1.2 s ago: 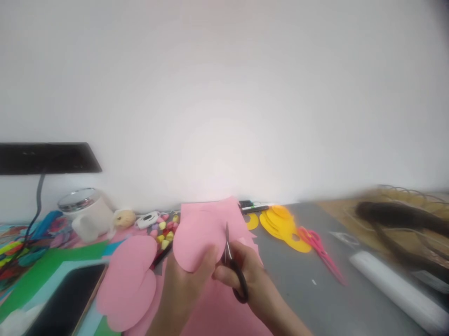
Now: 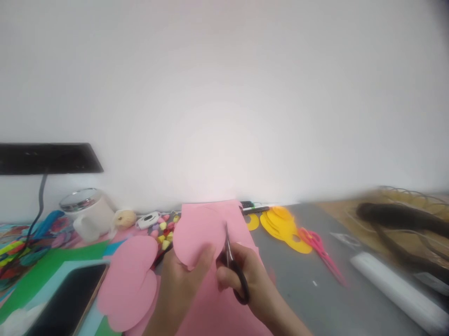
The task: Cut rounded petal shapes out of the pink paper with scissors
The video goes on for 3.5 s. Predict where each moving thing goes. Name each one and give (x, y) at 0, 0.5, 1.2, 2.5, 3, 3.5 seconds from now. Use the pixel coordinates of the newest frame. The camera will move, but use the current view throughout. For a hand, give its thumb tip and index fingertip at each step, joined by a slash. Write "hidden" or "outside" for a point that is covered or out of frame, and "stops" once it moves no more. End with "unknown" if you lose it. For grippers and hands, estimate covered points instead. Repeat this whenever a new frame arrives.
left hand: (213, 243)/(209, 251) (211, 242)/(208, 247) (208, 241)/(205, 251) (218, 247)/(213, 251) (216, 246)/(213, 257) (214, 245)/(211, 263)
right hand: (210, 273)/(222, 272) (213, 272)/(220, 270) (213, 271)/(215, 264) (208, 281)/(219, 267) (209, 280)/(219, 271) (211, 274)/(218, 271)

